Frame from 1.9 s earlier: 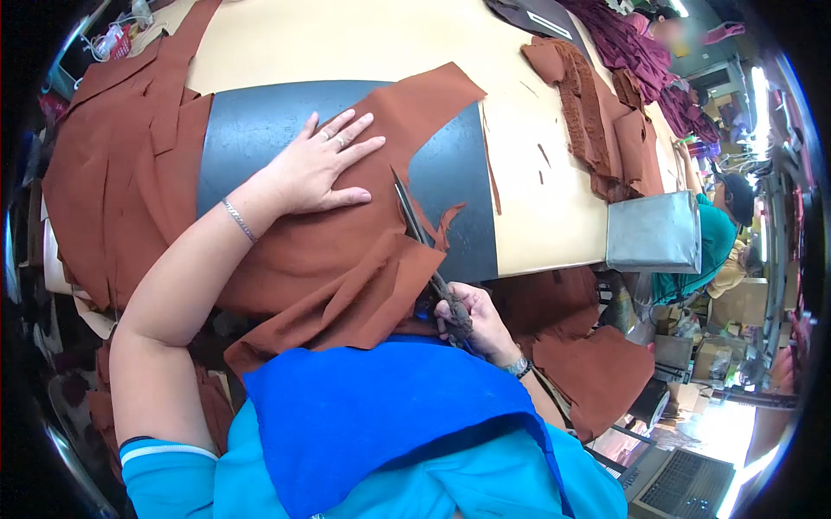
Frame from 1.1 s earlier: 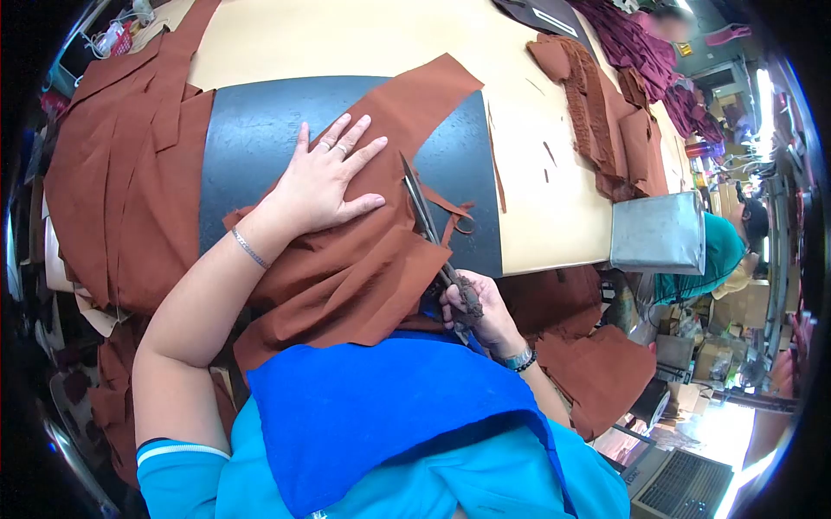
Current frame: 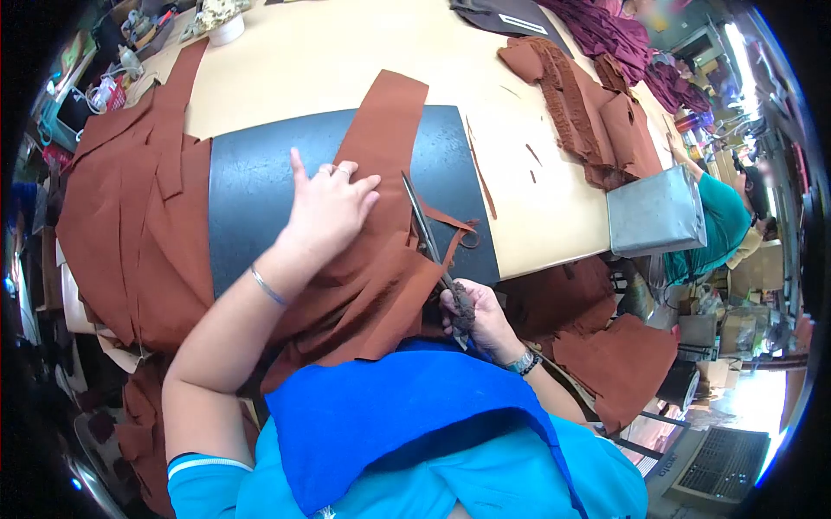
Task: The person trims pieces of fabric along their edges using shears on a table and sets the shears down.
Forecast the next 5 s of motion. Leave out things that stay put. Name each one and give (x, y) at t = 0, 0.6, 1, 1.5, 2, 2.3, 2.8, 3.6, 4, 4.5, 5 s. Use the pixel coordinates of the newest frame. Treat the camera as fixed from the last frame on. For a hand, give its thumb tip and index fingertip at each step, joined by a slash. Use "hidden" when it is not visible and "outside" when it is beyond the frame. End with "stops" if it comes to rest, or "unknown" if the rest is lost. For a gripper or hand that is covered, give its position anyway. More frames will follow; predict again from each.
large metal shears: (435, 256) (446, 260) (446, 258) (450, 259) (454, 251) (455, 253) (455, 245) (479, 239) (509, 258) (514, 246) (507, 250)
rust-brown fabric panel: (364, 266) (362, 260) (372, 267) (385, 274) (396, 279) (399, 280) (403, 278) (388, 266) (387, 281) stops
left hand: (371, 200)/(368, 180) (383, 208)/(380, 155) (388, 220)/(388, 167) (396, 238)/(399, 184) (398, 252)/(403, 196) (399, 253)/(406, 197) (406, 267)/(409, 211) (413, 167)/(395, 141) (378, 225)/(406, 200) (364, 238)/(394, 206) (362, 242)/(392, 213)
right hand: (442, 294)/(447, 305) (448, 283)/(447, 296) (448, 278)/(442, 290) (450, 276)/(440, 288) (459, 267)/(450, 287) (455, 266)/(445, 286) (458, 257)/(450, 279) (494, 251)/(478, 272) (535, 276)/(518, 290) (532, 260)/(528, 281) (532, 268)/(520, 286)

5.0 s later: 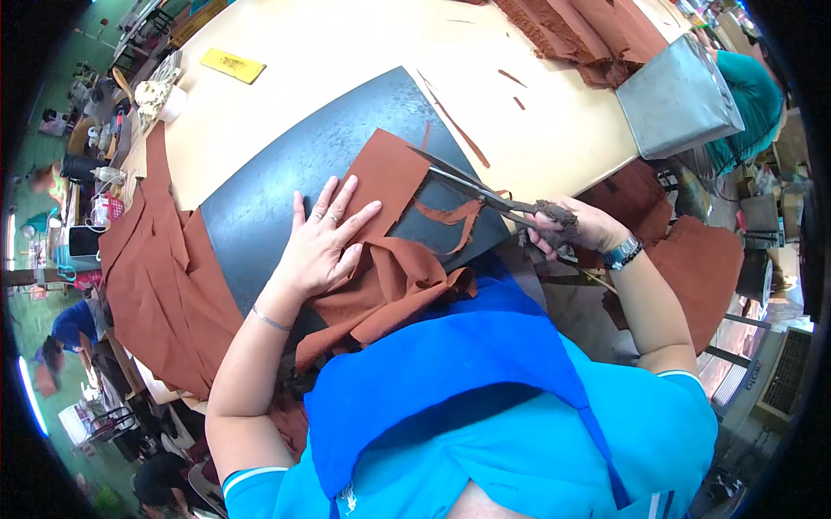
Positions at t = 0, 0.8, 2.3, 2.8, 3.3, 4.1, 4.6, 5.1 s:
large metal shears: (501, 204) (499, 192) (475, 160) (496, 135) (520, 133) (542, 110) (567, 112) (567, 112)
rust-brown fabric panel: (386, 275) (383, 275) (370, 276) (357, 276) (275, 305) (292, 258) (158, 287) (158, 287)
thin brown fabric trimmings: (454, 215) (454, 215) (454, 215) (454, 215) (454, 215) (454, 215) (474, 67) (466, 43)
left hand: (353, 246)/(372, 206) (348, 249)/(374, 204) (360, 246)/(372, 203) (335, 219)/(343, 209) (262, 208)/(212, 173) (273, 261)/(276, 232) (132, 286)/(108, 290) (344, 182)/(317, 145)
right hand: (532, 218)/(532, 237) (524, 213)/(530, 221) (494, 179)/(501, 184) (513, 157)/(519, 168) (528, 160)/(527, 165) (564, 147)/(572, 132) (426, 101)/(425, 69) (444, 72)/(489, 39)

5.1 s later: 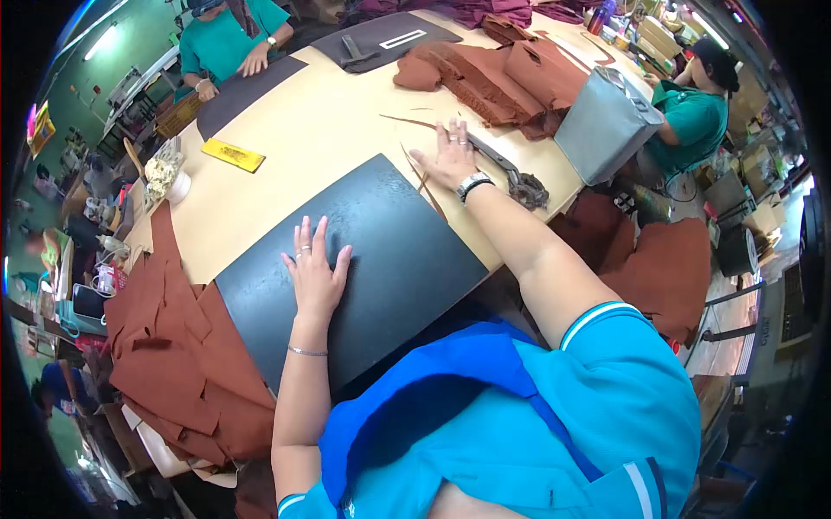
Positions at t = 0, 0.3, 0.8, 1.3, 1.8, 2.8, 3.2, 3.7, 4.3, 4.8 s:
rust-brown fabric panel: (665, 270) (665, 270) (665, 270) (665, 270) (672, 271) (691, 241) (548, 82) (296, 245) (349, 222) (352, 231)
thin brown fabric trimmings: (428, 127) (442, 125) (418, 185) (548, 319) hidden hidden hidden hidden hidden hidden
left hand: (348, 249)/(323, 220) (350, 251)/(330, 223) (352, 253)/(334, 226) (349, 259)/(337, 231) (348, 259)/(336, 233) (315, 436)/(350, 439) (300, 458)/(330, 441) (294, 287)/(275, 256) (374, 308)/(374, 278) (411, 328)/(387, 311)
right hand: (415, 153)/(445, 120) (440, 135)/(474, 113) (434, 204)/(423, 191) (567, 311)/(567, 300) (658, 305)/(662, 302) (727, 242)/(729, 244) (491, 119)/(483, 108) (417, 287)/(400, 292) (447, 203)/(453, 200) (399, 255)/(396, 228)

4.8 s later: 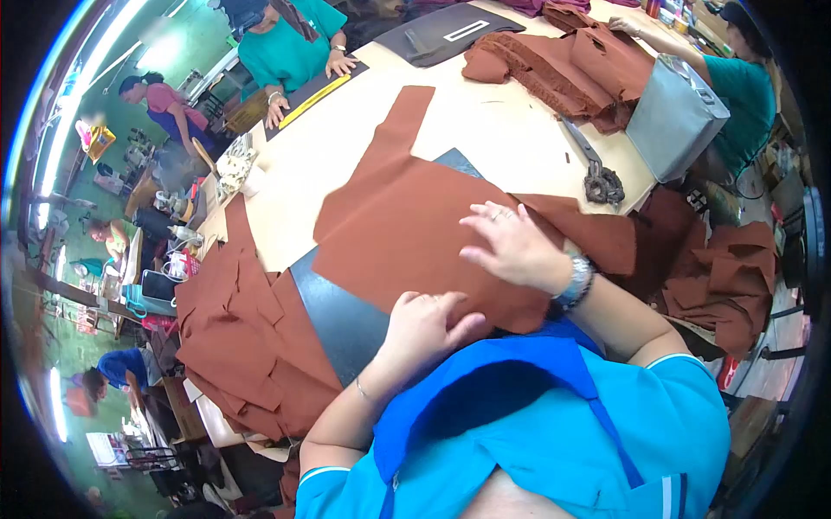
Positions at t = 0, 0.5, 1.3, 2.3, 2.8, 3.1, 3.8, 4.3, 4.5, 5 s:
large metal shears: (592, 160) (592, 160) (592, 160) (518, 277) (519, 279) (514, 275) (528, 280) (561, 290) (549, 291) (543, 290)
rust-brown fabric panel: (422, 234) (364, 267) (329, 280) (336, 280) (344, 283) (343, 293) (380, 272) (366, 285) (375, 286) (376, 289)
left hand: (478, 323)/(457, 306) (333, 274)/(300, 257) (438, 284)/(403, 232) (438, 264)/(436, 238) (437, 269)/(411, 232) (436, 271)/(412, 237) (405, 162)/(379, 154) (451, 281)/(420, 234) (464, 272)/(430, 230) unknown
right hand: (471, 251)/(469, 224) (528, 207)/(535, 176) (596, 198)/(602, 181) (552, 300)/(544, 309) (545, 288)/(538, 304) (540, 286)/(532, 302) (542, 300)/(543, 312) (596, 301)/(584, 316) (589, 299)/(580, 313) (559, 306)/(565, 314)

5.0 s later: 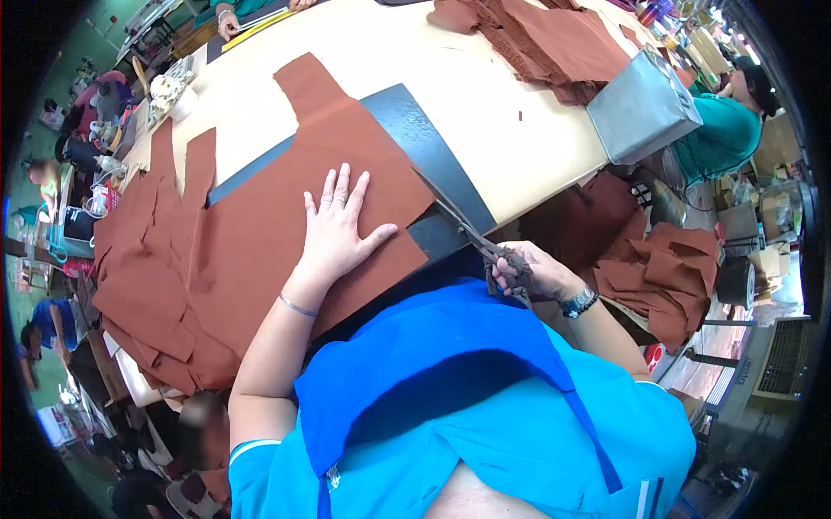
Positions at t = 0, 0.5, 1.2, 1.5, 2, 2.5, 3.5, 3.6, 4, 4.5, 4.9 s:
large metal shears: (478, 241) (486, 246) (484, 242) (480, 239) (469, 230) (464, 223) (465, 216) (466, 212) (462, 211) (461, 200) (502, 186)
rust-brown fabric panel: (293, 217) (292, 221) hidden hidden hidden hidden (317, 240) (320, 242) (321, 245) (322, 245) (332, 222)
right hand: (494, 262)/(498, 272) (504, 276)/(511, 282) (499, 263)/(505, 273) (493, 259)/(498, 271) (481, 255)/(482, 262) (474, 244)/(477, 255) (476, 240)/(472, 254) (476, 235)/(471, 251) (474, 234)/(470, 250) (472, 222)/(466, 237) (535, 198)/(502, 222)

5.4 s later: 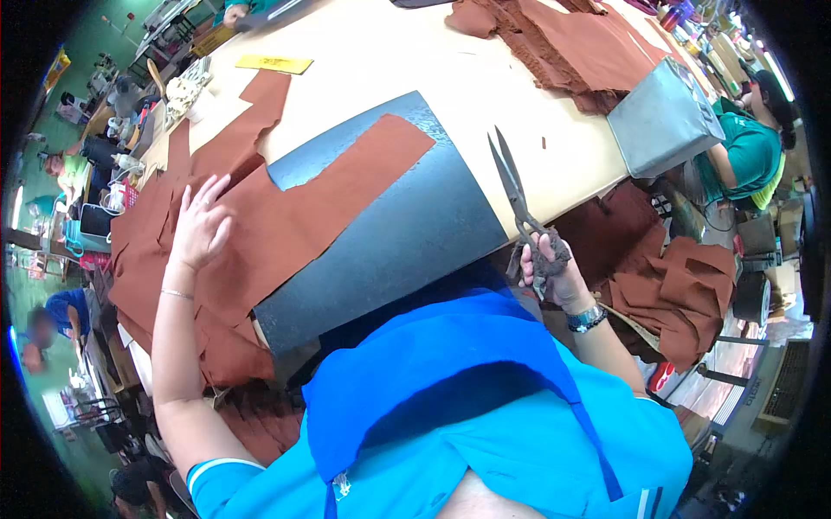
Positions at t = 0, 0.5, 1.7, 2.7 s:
large metal shears: (522, 215) (499, 243) (485, 246) (486, 239)
left hand: (226, 223)/(232, 212) (387, 182)/(392, 164) (408, 252)/(409, 207) (418, 270)/(421, 221)
right hand: (543, 233)/(526, 256) (517, 265)/(514, 282) (502, 280)/(504, 290) (496, 267)/(493, 276)

